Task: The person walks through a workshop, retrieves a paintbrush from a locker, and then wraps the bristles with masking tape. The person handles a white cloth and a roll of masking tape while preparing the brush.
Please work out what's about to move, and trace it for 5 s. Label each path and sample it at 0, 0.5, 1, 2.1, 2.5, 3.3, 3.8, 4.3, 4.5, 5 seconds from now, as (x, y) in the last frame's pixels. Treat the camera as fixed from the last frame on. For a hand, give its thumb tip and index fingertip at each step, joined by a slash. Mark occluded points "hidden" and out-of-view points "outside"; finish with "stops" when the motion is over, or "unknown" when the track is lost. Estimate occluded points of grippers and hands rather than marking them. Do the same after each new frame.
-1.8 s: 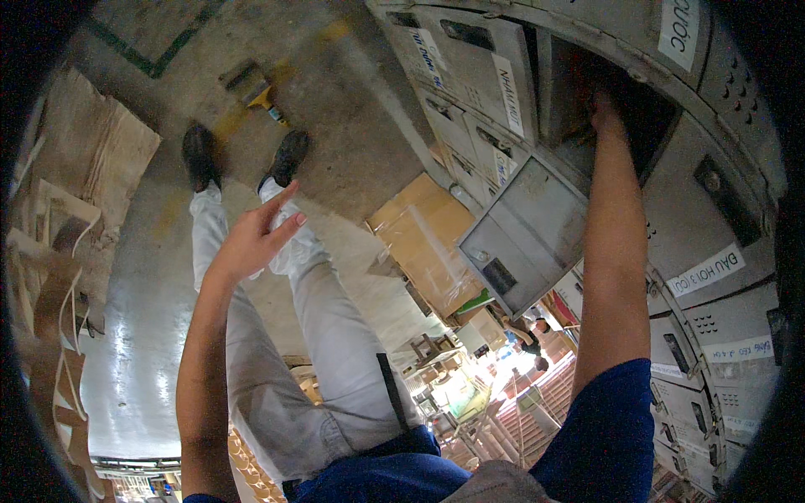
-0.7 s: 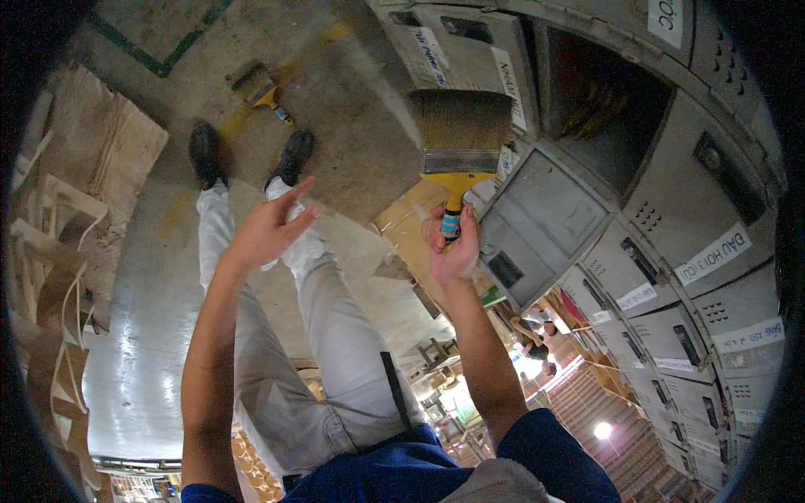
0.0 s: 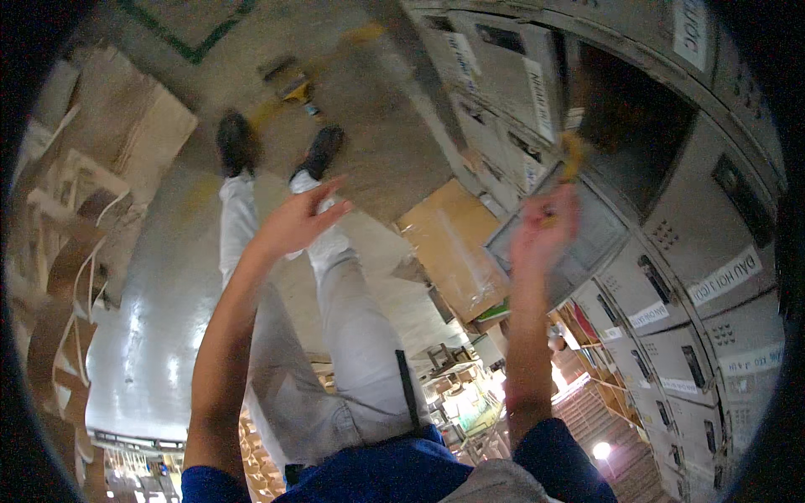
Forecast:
wide yellow-handled paintbrush with light bristles: (293, 87) (293, 87) (279, 91) (423, 438) (453, 454) (468, 424) (490, 377) (506, 351) (527, 346) (545, 330)
crumpled white cloth: (293, 253) (286, 168) (305, 116) (389, 456) (427, 443) (447, 418) (510, 363) (540, 350) (543, 342) (554, 340)
gray metal locker door: (569, 241) (569, 241) (554, 249) hidden hidden hidden hidden hidden hidden hidden
left hand: (345, 209)/(340, 184) (296, 142)/(282, 149) (301, 99)/(288, 108) (413, 451)/(419, 438) (449, 440)/(441, 434) (451, 418)/(445, 414) (518, 361)/(517, 356) (540, 351)/(540, 349) (543, 343)/(543, 340) (554, 340)/(554, 339)
right hand: (567, 193)/(561, 193) (470, 299)/(460, 295) (525, 287)/(520, 263) (393, 451)/(389, 434) (429, 459)/(432, 450) (460, 421)/(460, 417) (486, 374)/(483, 372) (502, 350)/(500, 347) (525, 344)/(524, 342) (544, 329)/(543, 327)

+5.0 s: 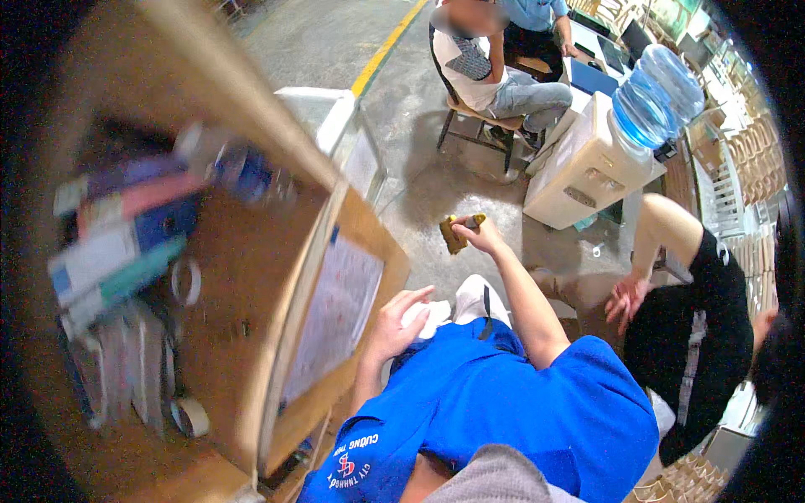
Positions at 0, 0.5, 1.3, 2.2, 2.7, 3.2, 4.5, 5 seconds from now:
wide yellow-handled paintbrush with light bristles: (457, 230) (403, 94) outside outside outside outside outside outside
crumpled white cloth: (428, 317) (432, 126) outside outside outside outside outside outside
left hand: (425, 315)/(427, 292) (427, 123)/(423, 115) (319, 1)/outside outside outside outside outside outside
right hand: (455, 228)/(455, 224) (407, 86)/(405, 91) outside outside outside outside outside outside

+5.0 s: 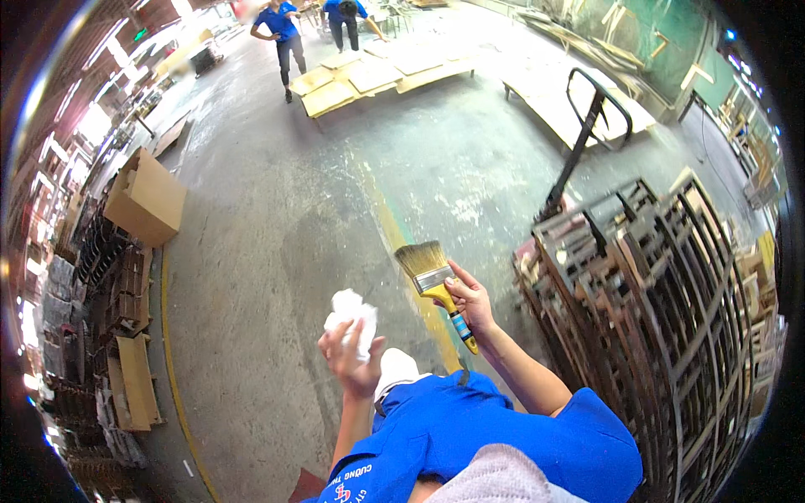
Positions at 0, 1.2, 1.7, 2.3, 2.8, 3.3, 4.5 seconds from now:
wide yellow-handled paintbrush with light bristles: (435, 280) (413, 38) (444, 18) (443, 52) (486, 13) (482, 2) (448, 15)
crumpled white cloth: (351, 319) (420, 89) (435, 55) (437, 89) (487, 43) (496, 31) (466, 24)
left hand: (378, 338)/(362, 323) (409, 33)/(416, 36) (446, 21)/(444, 17) (450, 51)/(442, 55) (490, 13)/(483, 15) (487, 1)/(482, 3) (452, 13)/(446, 17)
right hand: (450, 281)/(449, 262) (418, 38)/(420, 37) (492, 31)/(494, 32) (508, 15)/(509, 15) (505, 15)/(505, 19) (491, 12)/(489, 14) (463, 4)/(462, 6)

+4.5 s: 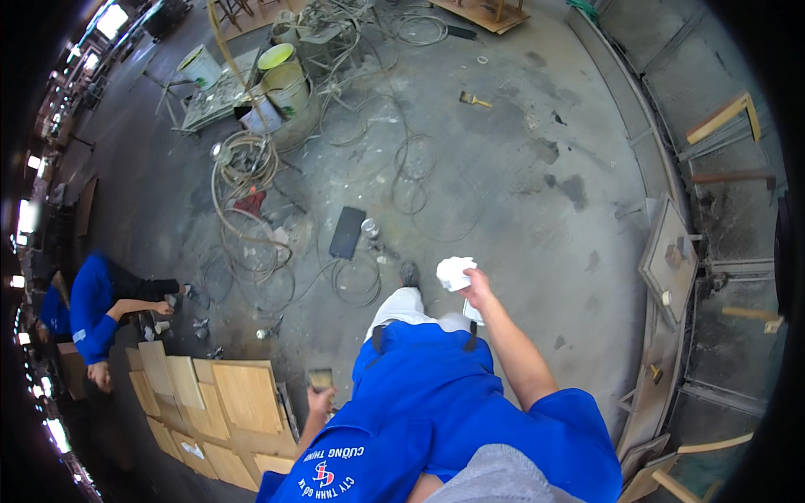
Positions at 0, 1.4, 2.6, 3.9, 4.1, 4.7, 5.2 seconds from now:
wide yellow-handled paintbrush with light bristles: (322, 384) (429, 3) (337, 4) outside outside outside outside
crumpled white cloth: (457, 274) (417, 148) (417, 148) hidden hidden hidden hidden
left hand: (336, 390)/(319, 383) (439, 3)/outside (340, 4)/(327, 4) outside outside outside outside
right hand: (463, 269)/(460, 263) outside/(417, 4) outside outside outside outside outside

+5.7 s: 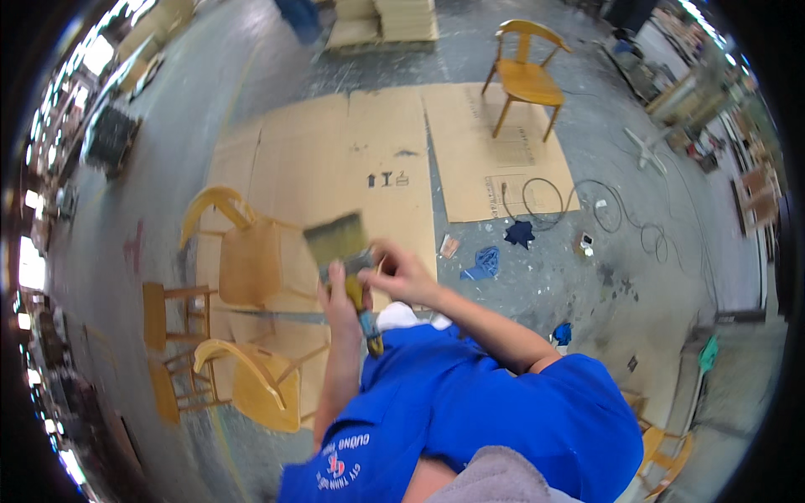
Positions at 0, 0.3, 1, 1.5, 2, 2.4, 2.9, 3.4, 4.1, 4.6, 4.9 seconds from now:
wide yellow-handled paintbrush with light bristles: (347, 268) (391, 96) outside outside outside outside outside outside outside outside outside
left hand: (336, 263)/(351, 266) (388, 89)/(388, 95) outside outside outside outside outside outside outside outside outside
right hand: (365, 276)/(365, 248) (409, 102)/(410, 89) outside outside outside outside outside outside outside outside outside

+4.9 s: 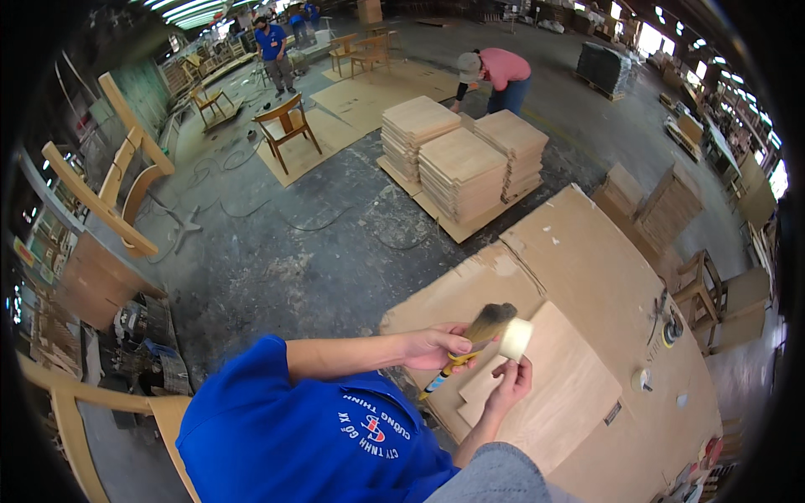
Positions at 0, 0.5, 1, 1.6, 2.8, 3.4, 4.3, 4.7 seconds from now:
wide yellow-handled paintbrush with light bristles: (470, 347) (343, 228) (305, 211) (314, 248) (304, 234) (300, 229) (304, 228) (313, 239)
roll of cream masking tape: (516, 338) (359, 199) (327, 200) (354, 248) (325, 222) (322, 213) (308, 205) (335, 234)
left hand: (466, 347)/(495, 341) (321, 236)/(367, 211) (278, 201)/(328, 196) (294, 224)/(341, 247) (288, 216)/(319, 230) (287, 215)/(318, 227) (313, 223)/(321, 228) (318, 233)/(326, 244)
right hand: (513, 360)/(514, 355) (389, 237)/(395, 236) (368, 237)/(369, 235) (391, 266)/(390, 264) (319, 250)/(324, 247) (321, 238)/(324, 237) (329, 228)/(331, 208) (351, 238)/(355, 252)

